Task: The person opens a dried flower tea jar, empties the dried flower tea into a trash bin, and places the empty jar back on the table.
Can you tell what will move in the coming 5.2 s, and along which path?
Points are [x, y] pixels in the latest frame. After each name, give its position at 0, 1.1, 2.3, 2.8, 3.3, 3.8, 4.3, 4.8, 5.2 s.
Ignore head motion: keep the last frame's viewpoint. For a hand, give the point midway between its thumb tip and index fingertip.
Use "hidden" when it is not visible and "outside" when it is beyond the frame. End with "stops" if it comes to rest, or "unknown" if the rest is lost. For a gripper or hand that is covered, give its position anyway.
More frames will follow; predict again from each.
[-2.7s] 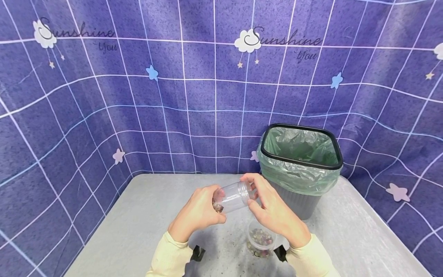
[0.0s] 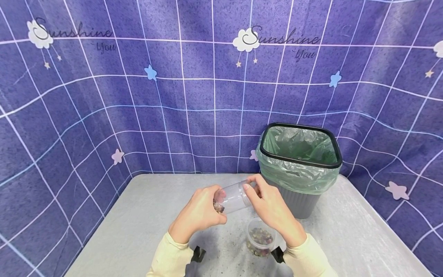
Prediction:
tall clear plastic jar: [231, 198] [229, 196] [225, 192] [208, 184] [193, 177] stops
clear round jar lid: [251, 189] [250, 188] [249, 185] [244, 190] [226, 217] [218, 239] [218, 244] stops
dried flower tea buds: [219, 207] [217, 206] [212, 203] [198, 196] [184, 190] stops
left hand: [219, 209] [218, 207] [214, 204] [200, 196] [186, 190] stops
right hand: [241, 185] [238, 185] [243, 184] [237, 190] [217, 214] [207, 238] [209, 244] stops

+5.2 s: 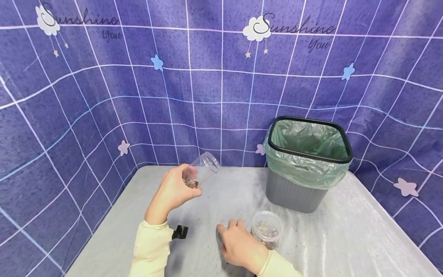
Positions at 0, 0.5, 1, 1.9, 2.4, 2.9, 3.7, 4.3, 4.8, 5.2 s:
tall clear plastic jar: [200, 170] [198, 169] [197, 169] [195, 168] [197, 168] [202, 163] [237, 139] [253, 130] [266, 124] [278, 119]
dried flower tea buds: [191, 183] [189, 183] [188, 182] [187, 182] [189, 181] [193, 177] [225, 152] [241, 143] [254, 136] [265, 132]
left hand: [193, 182] [191, 182] [190, 181] [190, 180] [191, 179] [197, 175] [228, 151] [242, 142] [254, 136] [265, 132]
right hand: [216, 238] [212, 231] [226, 201] [314, 158] [319, 162] [321, 164] stops

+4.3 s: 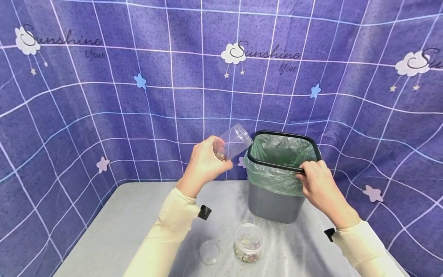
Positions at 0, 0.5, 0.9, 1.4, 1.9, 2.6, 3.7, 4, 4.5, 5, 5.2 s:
tall clear plastic jar: [232, 143] [244, 137] [254, 132] [260, 128] [264, 126] [267, 126] [271, 123] [271, 124] stops
dried flower tea buds: [221, 155] [233, 148] [243, 144] [249, 140] hidden hidden [266, 130] [274, 135] [269, 133] [266, 133] [271, 142]
left hand: [222, 155] [233, 149] [242, 144] [247, 140] [250, 134] [250, 127] [255, 118] [256, 118] stops

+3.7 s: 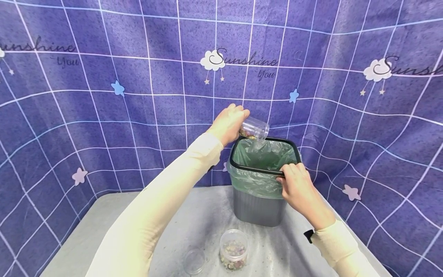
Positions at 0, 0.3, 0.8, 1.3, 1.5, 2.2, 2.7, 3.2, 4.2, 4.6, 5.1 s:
tall clear plastic jar: [251, 128] [252, 128] [252, 130] [250, 130] [251, 131] [250, 133] [248, 135] [248, 135] [240, 115] [228, 109] [206, 118]
dried flower tea buds: [246, 135] [255, 139] [250, 137] [247, 138] [252, 147] hidden hidden hidden hidden hidden hidden
left hand: [236, 123] [237, 123] [238, 122] [238, 121] [240, 122] [245, 126] [243, 127] [236, 129] [230, 127] [228, 124] [212, 131]

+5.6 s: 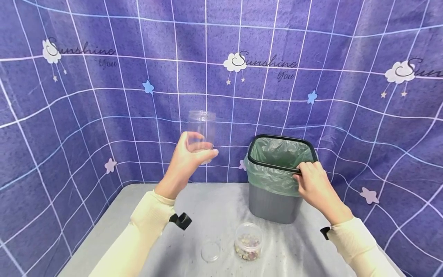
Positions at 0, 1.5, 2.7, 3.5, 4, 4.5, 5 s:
tall clear plastic jar: [201, 136] [182, 207] [183, 227] [186, 233] stops
left hand: [205, 144] [185, 210] [188, 232] [188, 238] stops

